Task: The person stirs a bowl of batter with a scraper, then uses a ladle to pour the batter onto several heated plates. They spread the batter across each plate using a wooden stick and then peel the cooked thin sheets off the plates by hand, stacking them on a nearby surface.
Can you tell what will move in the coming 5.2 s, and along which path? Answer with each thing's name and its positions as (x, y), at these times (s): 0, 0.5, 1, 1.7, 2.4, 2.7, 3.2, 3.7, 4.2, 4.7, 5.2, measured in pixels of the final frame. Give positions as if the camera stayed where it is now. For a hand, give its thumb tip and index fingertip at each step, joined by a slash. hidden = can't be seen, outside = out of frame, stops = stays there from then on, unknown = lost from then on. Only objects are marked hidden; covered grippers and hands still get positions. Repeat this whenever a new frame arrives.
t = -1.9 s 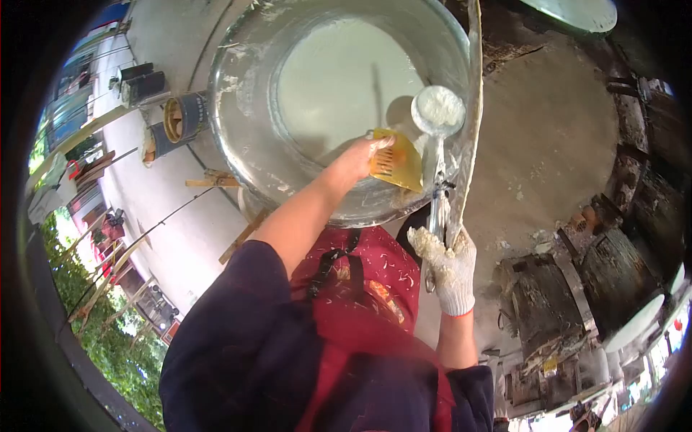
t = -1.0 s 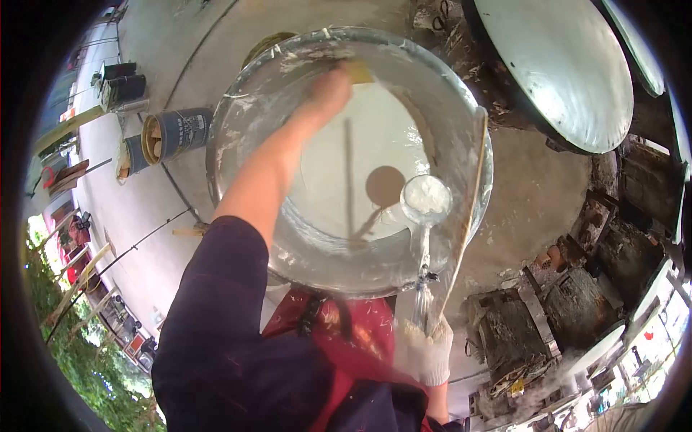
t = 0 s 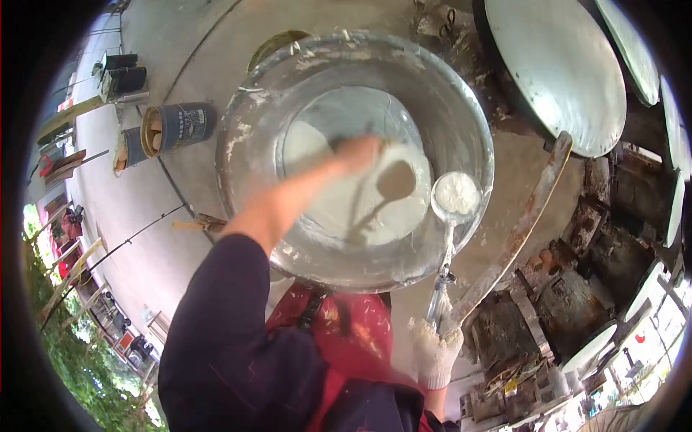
yellow plastic scraper: (381, 146) (320, 122) (317, 88) (409, 232) (380, 226) (354, 266) (233, 268) hidden hidden hidden hidden
metal ladle: (449, 244) (446, 234) (447, 231) (450, 248) (442, 271) (427, 338) (382, 366) (354, 375) (374, 240) (373, 231) (405, 352)
long flat wooden stick: (523, 232) (525, 215) (522, 215) (522, 230) (520, 259) (489, 330) (424, 360) (374, 365) (470, 295) (471, 292) (436, 353)
left hand: (381, 152)/(385, 150) (311, 127)/(313, 126) (305, 100)/(314, 89) (392, 246)/(400, 231) (383, 242)/(390, 230) (358, 286)/(370, 275) (234, 281)/(226, 272) (346, 358)/(358, 355) (366, 258)/(355, 252) (367, 238)/(356, 247) (389, 353)/(399, 368)
right hand: (417, 328)/(433, 300) (416, 315)/(435, 289) (420, 311)/(439, 283) (424, 324)/(443, 294) (414, 337)/(432, 311) (402, 381)/(419, 359) (374, 397)/(386, 374) (344, 404)/(356, 381) (440, 363)/(459, 345) (445, 360)/(459, 343) (452, 391)/(450, 378)

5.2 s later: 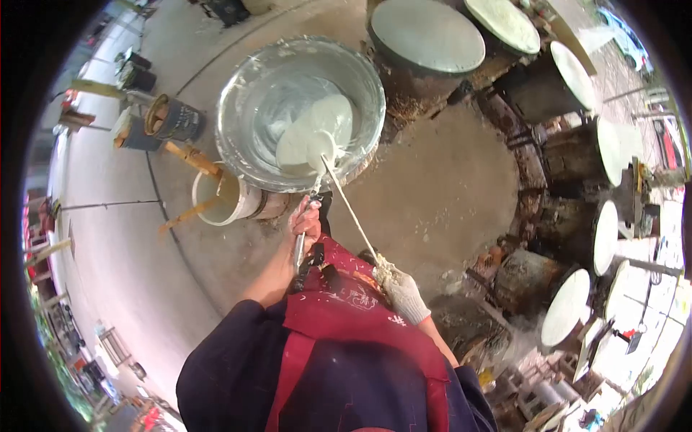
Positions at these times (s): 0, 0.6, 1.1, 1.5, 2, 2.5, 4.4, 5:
metal ladle: (316, 189) (228, 88) (364, 21) outside outside (380, 15) hidden (376, 50)
long flat wooden stick: (349, 211) (426, 101) (487, 68) (492, 19) (469, 19) (435, 9) (443, 13) (426, 17)
left hand: (303, 198)/(310, 206) (213, 101)/(232, 106) (359, 22)/(373, 31) outside/(467, 6) (422, 11)/(414, 11) (395, 30)/(397, 34) unknown
right hand: (380, 276)/(378, 267) (443, 211)/(450, 185) (510, 129)/(508, 118) (514, 59)/(509, 55) (478, 44)/(477, 47) (453, 33)/(451, 37) (472, 16)/(461, 13) (461, 17)/(448, 14)

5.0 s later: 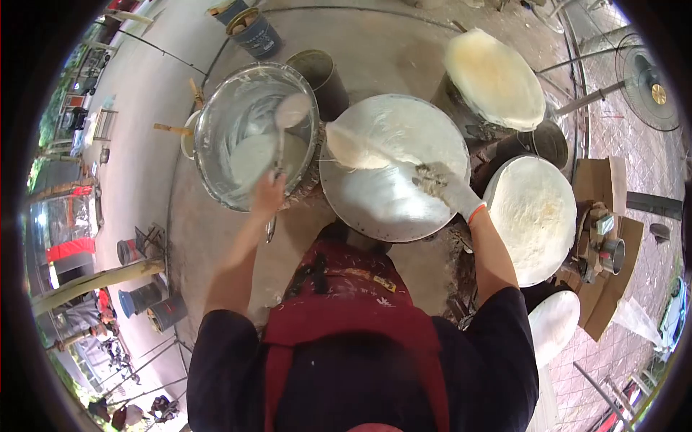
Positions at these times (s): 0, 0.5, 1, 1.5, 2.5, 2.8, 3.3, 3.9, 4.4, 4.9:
metal ladle: (280, 157) (303, 187) (262, 186) (203, 209) (256, 243) (269, 247) (333, 215) (365, 205) (338, 205) (387, 223)
long flat wooden stick: (378, 153) (372, 168) (345, 180) (384, 200) (420, 229) (439, 151) (451, 220) (400, 217) (413, 213) (580, 279)
left hand: (281, 177)/(278, 180) (293, 211)/(287, 209) (252, 225)/(257, 227) (206, 227)/(213, 234) (264, 258)/(270, 261) (275, 263)/(281, 268) (336, 231)/(333, 238) (368, 215)/(365, 220) (314, 214)/(320, 229) (353, 230)/(363, 246)
right hand: (427, 185)/(423, 168) (424, 204)/(421, 189) (331, 225)/(324, 228) (356, 234)/(349, 244) (425, 268)/(432, 259) (450, 195)/(462, 191) (448, 262)/(440, 268) (393, 268)/(390, 262) (398, 264)/(398, 260) (540, 297)/(550, 292)

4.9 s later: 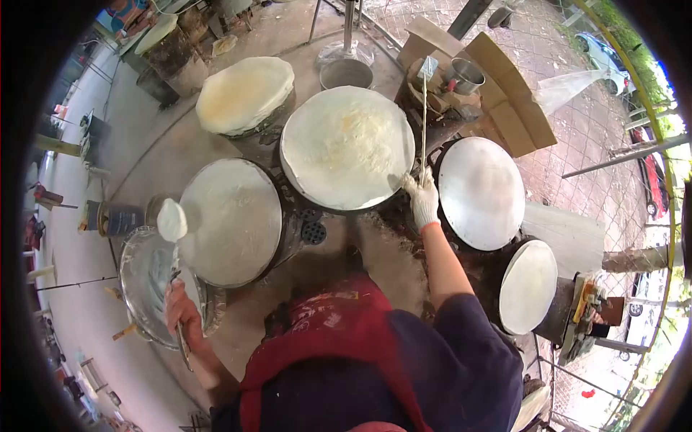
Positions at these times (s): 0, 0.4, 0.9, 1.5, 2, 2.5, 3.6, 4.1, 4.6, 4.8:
metal ladle: (175, 268) (162, 279) (152, 304) (140, 305) (131, 299) (112, 271) (524, 205) (491, 130) (442, 146) (439, 153)
long flat wooden stick: (425, 124) (406, 98) outside (175, 130) (193, 127) (284, 184) (525, 214) (522, 211) (502, 180) (521, 190)
thin round cooked sheet: (349, 148) (345, 148) (308, 94) (234, 83) (239, 93) stops
left hand: (166, 287)/(168, 290) (155, 304)/(165, 295) (152, 322)/(156, 315) (147, 330)/(147, 317) (139, 327)/(135, 310) (127, 285)/(136, 285) (529, 209)/(524, 215) (490, 155)/(485, 157) (441, 172)/(437, 179) (443, 179)/(440, 187)
right hand: (407, 179)/(419, 164) (400, 147)/(417, 137) (308, 38)/(313, 29) (220, 102)/(209, 96) (234, 115)/(226, 105) (318, 242)/(323, 221) (510, 254)/(515, 250) (513, 243)/(512, 238) (499, 216)/(496, 213) (517, 221)/(514, 218)

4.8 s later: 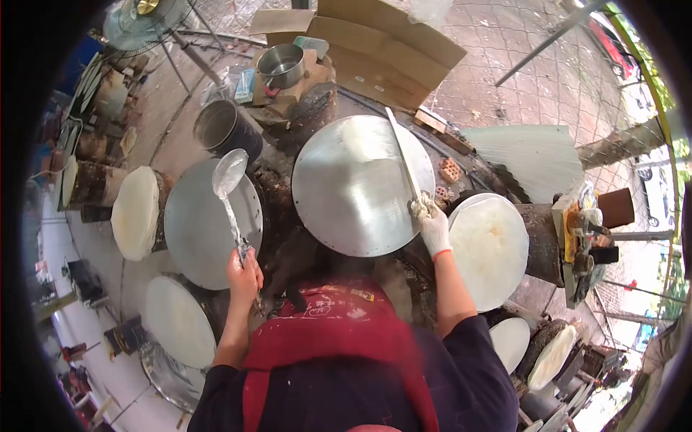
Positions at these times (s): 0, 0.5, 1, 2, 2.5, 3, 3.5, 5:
metal ladle: (235, 225) (253, 248) (259, 267) (327, 272) (217, 273) (225, 294) (255, 309) (252, 295)
long flat wooden stick: (404, 159) (361, 168) (349, 196) (386, 227) (329, 202) (371, 214) (400, 204) (414, 219)
left hand: (251, 249)/(254, 257) (269, 268)/(273, 274) (275, 283)/(276, 288) (316, 303)/(309, 302) (229, 303)/(232, 305) (243, 319)/(247, 321) (274, 331)/(278, 331) (272, 315)/(276, 314)
right hand: (414, 203)/(411, 199) (402, 205)/(396, 197) (409, 212)/(401, 209) (428, 257)/(420, 252) (324, 252)/(322, 252) (374, 262)/(376, 267) (409, 254)/(408, 259) (423, 261)/(417, 267)

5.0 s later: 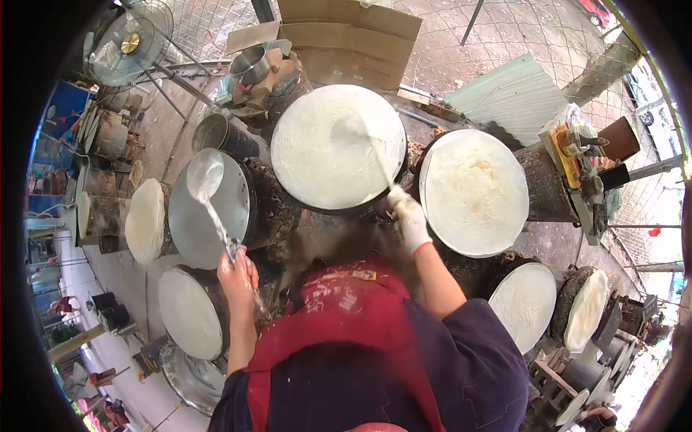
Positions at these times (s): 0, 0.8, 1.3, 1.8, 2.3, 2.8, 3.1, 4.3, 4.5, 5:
metal ladle: (221, 229) (281, 166) (305, 182) (254, 173) (344, 208) (384, 184) (451, 236) (446, 328) (429, 345) (358, 377)
long flat wooden stick: (377, 153) (366, 151) (342, 175) (345, 190) (548, 218) (602, 245) (573, 407) (630, 314) (609, 300) (584, 308)
thin round cooked sheet: (475, 193) (475, 193) (475, 193) (475, 193) (475, 195) (524, 219) (541, 363) (615, 350) (600, 328) (592, 317)
left hand: (239, 248)/(245, 250) (291, 175)/(293, 184) (313, 186)/(312, 192) (239, 201)/(255, 200) (317, 218)/(340, 224) (359, 188)/(374, 199) (430, 234)/(439, 247) (423, 339)/(439, 344) (408, 363)/(424, 362) (339, 402)/(355, 395)
right hand: (397, 194)/(394, 203) (400, 187)/(394, 181) (360, 224)/(355, 227) (377, 228)/(381, 224) (509, 241)/(523, 245) (564, 260)/(567, 261) (549, 402)/(554, 399) (619, 360)/(622, 355) (599, 338)/(602, 334) (574, 345)/(578, 342)

